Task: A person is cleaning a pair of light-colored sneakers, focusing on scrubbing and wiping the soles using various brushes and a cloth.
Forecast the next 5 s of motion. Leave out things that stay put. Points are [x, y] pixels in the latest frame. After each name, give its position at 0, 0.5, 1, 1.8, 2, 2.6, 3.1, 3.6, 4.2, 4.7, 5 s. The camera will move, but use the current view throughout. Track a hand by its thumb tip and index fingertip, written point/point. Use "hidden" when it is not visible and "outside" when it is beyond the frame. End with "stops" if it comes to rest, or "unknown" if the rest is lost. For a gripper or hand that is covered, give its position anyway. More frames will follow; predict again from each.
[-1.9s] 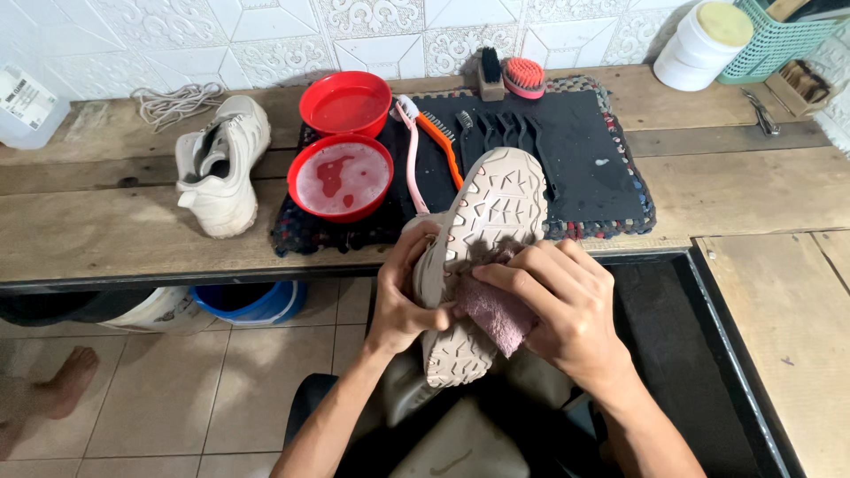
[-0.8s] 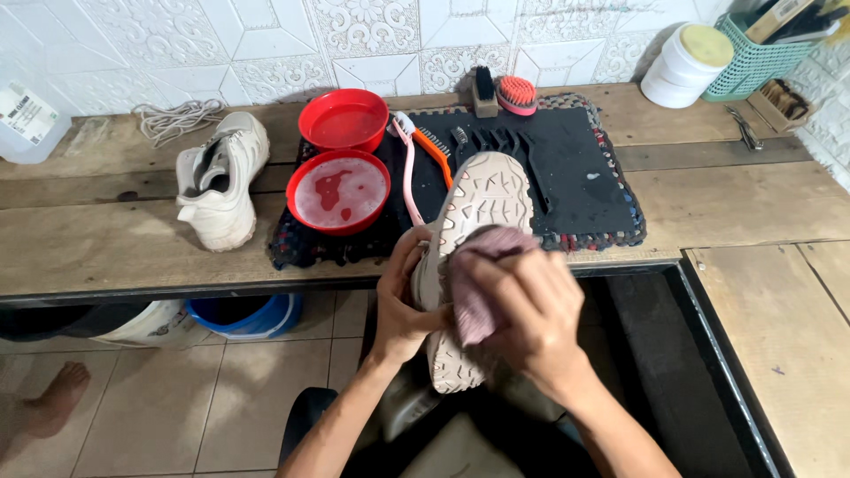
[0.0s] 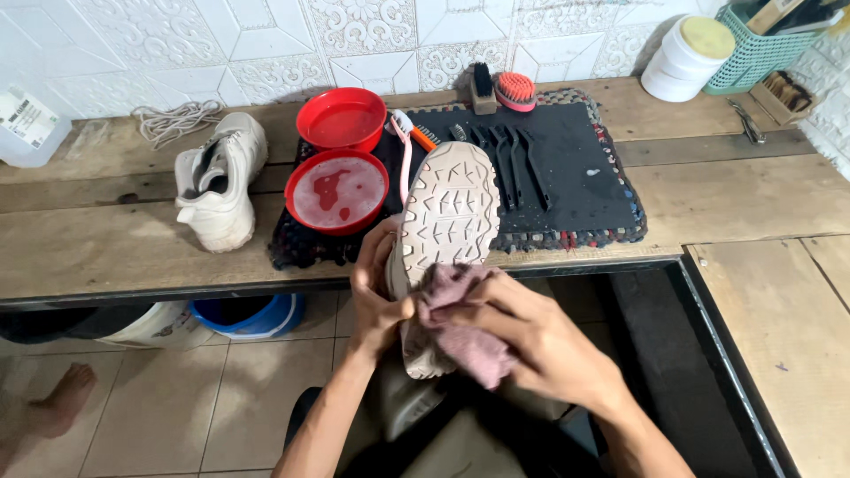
light beige sneaker: [444, 252] [444, 289] [446, 266] [449, 268] [433, 280] [417, 224] [399, 195] [435, 171] [441, 158] [447, 146] [408, 155]
pink cloth: [462, 323] [483, 202] [637, 209] [657, 189] [472, 197] [598, 262] [481, 343] [457, 313] [474, 306] [494, 260] [535, 299]
left hand: [414, 309]/[399, 226] [441, 313]/[416, 233] [422, 317]/[400, 242] [428, 319]/[405, 242] [426, 306]/[399, 231] [416, 275]/[362, 209] [408, 241]/[348, 188] [424, 202]/[375, 145] [429, 193]/[380, 137] [442, 184]/[393, 133] [399, 190]/[340, 139]
right hand: [478, 339]/[437, 317] [474, 272]/[453, 243] [669, 199]/[674, 176] [687, 189]/[694, 175] [467, 263]/[458, 235] [627, 246]/[623, 232] [486, 371]/[471, 351] [464, 357]/[445, 337] [466, 344]/[454, 319] [484, 342]/[463, 283] [558, 270]/[542, 249]

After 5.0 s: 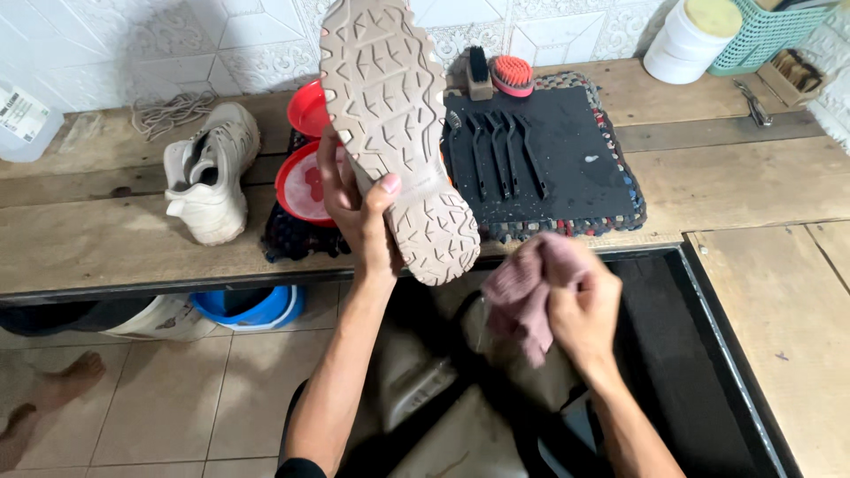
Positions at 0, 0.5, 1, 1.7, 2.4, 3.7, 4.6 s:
light beige sneaker: [398, 143] [399, 150] [415, 150] [426, 150] [415, 160] [411, 139] [421, 168]
pink cloth: [531, 289] [533, 277] [552, 280] [524, 276] [524, 268] [490, 344] [525, 303]
left hand: [389, 180]/[329, 128] [390, 183]/[330, 127] [410, 190]/[355, 131] [438, 211]/[369, 138] [454, 231]/[370, 169] [399, 178]/[345, 123] [407, 209]/[365, 145]
right hand: [555, 260]/[539, 238] [545, 257]/[534, 241] [525, 268]/[532, 238] [515, 265]/[510, 252] [497, 234]/[504, 228] [485, 345]/[458, 311] [576, 315]/[521, 313]

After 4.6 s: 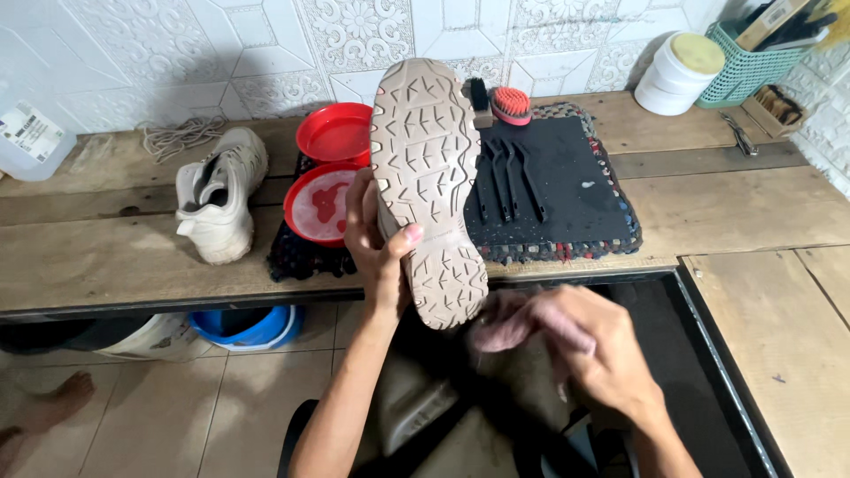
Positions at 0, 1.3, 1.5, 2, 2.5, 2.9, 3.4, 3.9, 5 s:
light beige sneaker: [428, 194] [423, 176] [445, 179] [402, 158] [431, 186] [442, 221] [485, 252] [485, 260] [439, 238]
pink cloth: [529, 325] [504, 310] [593, 261] [576, 281] [576, 289] [485, 311] [497, 294] [493, 302] [563, 306]
left hand: [414, 233]/[374, 172] [423, 223]/[376, 173] [439, 222]/[394, 165] [396, 192]/[333, 141] [417, 235]/[373, 171] [422, 265]/[386, 199] [477, 301]/[443, 223] [475, 308]/[448, 238] [417, 282]/[387, 218]
right hand: [579, 337]/[524, 335] [507, 323]/[502, 321] [618, 245]/[599, 220] [605, 263]/[590, 247] [606, 251]/[590, 268] [510, 350]/[494, 340] [509, 272]/[492, 271] [495, 277]/[490, 284] [575, 260]/[574, 293]

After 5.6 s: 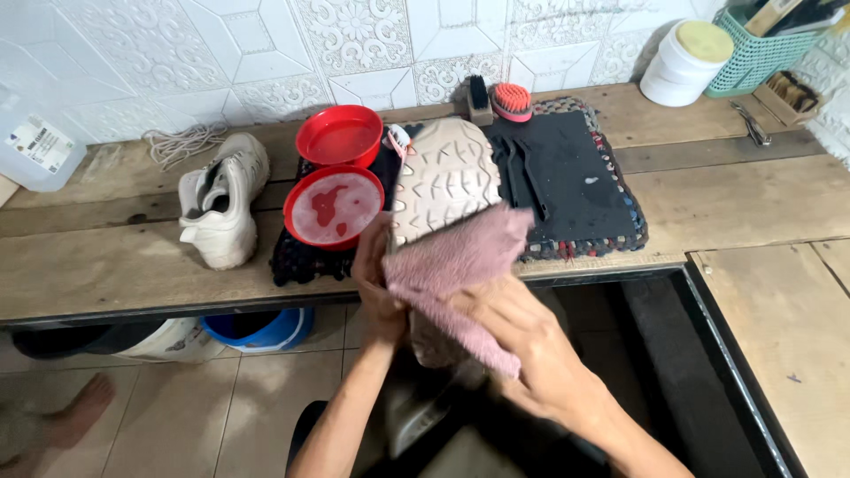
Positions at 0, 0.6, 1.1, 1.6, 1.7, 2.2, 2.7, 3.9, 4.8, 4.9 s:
light beige sneaker: [444, 223] [455, 284] [452, 246] [436, 192] [448, 200] [445, 172] [418, 175] [474, 222] [476, 246] [477, 247]
pink cloth: [458, 272] [488, 183] [649, 161] [463, 274] [466, 297] [534, 244] [667, 243] [683, 192] stops
left hand: [410, 288]/[390, 219] [441, 288]/[418, 220] [428, 293]/[404, 225] [403, 219]/[385, 180] [425, 246]/[393, 191] [428, 210]/[391, 157] [402, 217]/[362, 163] [423, 222]/[491, 213] [440, 259]/[487, 234] [441, 258]/[484, 236]
right hand: [490, 351]/[450, 303] [500, 263]/[445, 202] [682, 132]/[659, 160] [474, 334]/[431, 285] [482, 348]/[440, 313] [527, 324]/[490, 260] [703, 210]/[684, 237] [483, 342]/[521, 300] [517, 240]/[484, 239] [500, 247]/[480, 240]

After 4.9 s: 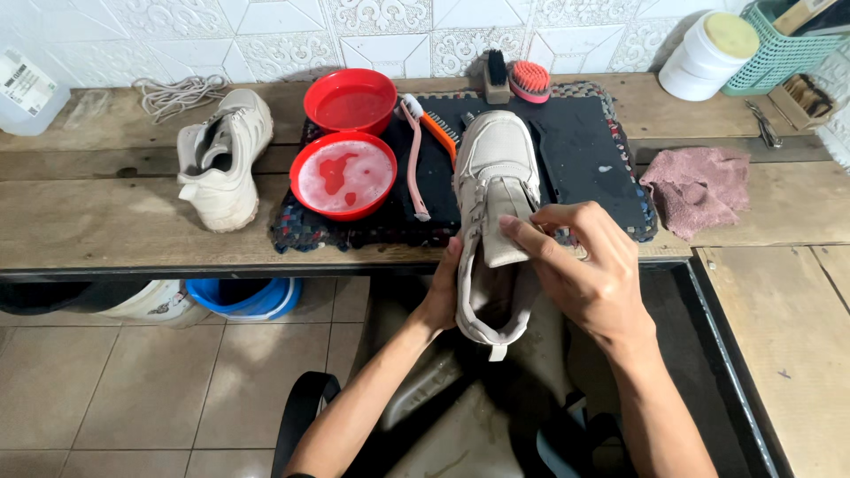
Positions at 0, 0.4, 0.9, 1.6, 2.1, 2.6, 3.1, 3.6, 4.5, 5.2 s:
light beige sneaker: [495, 228] [497, 230] [500, 231] [502, 233] [493, 219] [459, 213] [300, 185] [121, 176] stops
light beige sneaker: [223, 159] [223, 159] [223, 159] [223, 159] [223, 159] [223, 159] [223, 159] [223, 159] [216, 154] [222, 196]
left hand: [453, 238]/[498, 219] [455, 236]/[511, 231] [453, 232]/[512, 228] [455, 234]/[512, 230] [436, 206]/[513, 209] [388, 226]/[422, 187] [299, 315]/[258, 244] [135, 275]/[26, 224] [108, 235]/[40, 184] [219, 260]/[142, 169]
right hand: [526, 228]/[507, 219] [551, 228]/[522, 207] [513, 259]/[530, 210] [525, 227]/[548, 196] [496, 356]/[571, 243] [425, 340]/[477, 287] [280, 311]/[285, 243] [180, 289]/[190, 197] [205, 240]/[200, 171] [266, 317]/[236, 314]

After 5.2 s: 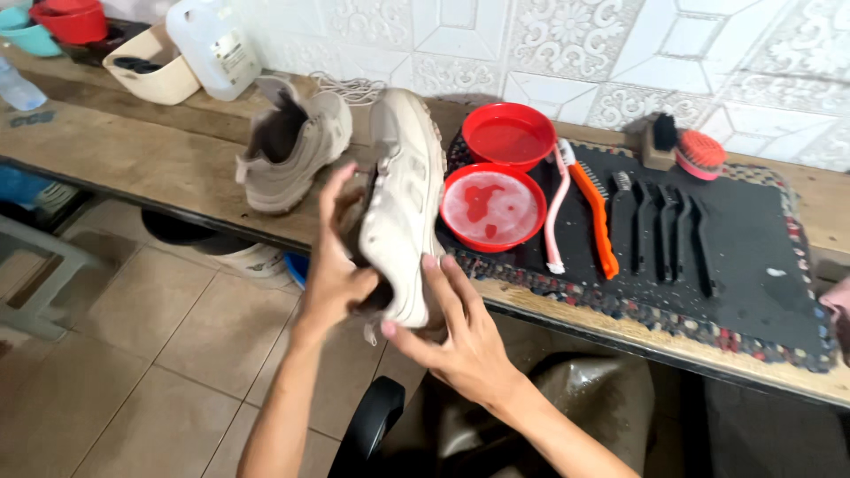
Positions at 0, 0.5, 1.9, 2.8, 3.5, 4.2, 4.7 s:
light beige sneaker: [401, 206] [529, 261] [633, 285] [701, 191] [665, 194] [750, 140] [596, 202]
left hand: [388, 265]/[353, 169] [503, 253]/[500, 220] [639, 236]/[606, 249] [683, 127]/[705, 98] [641, 143]/[633, 126] [757, 50]/[764, 76] [560, 139]/[572, 131]
right hand: [402, 326]/[387, 319] [563, 409]/[583, 305] [576, 413]/[653, 355] [610, 368]/[602, 394] [597, 373]/[601, 390] [650, 325]/[645, 327] [604, 269]/[614, 275]

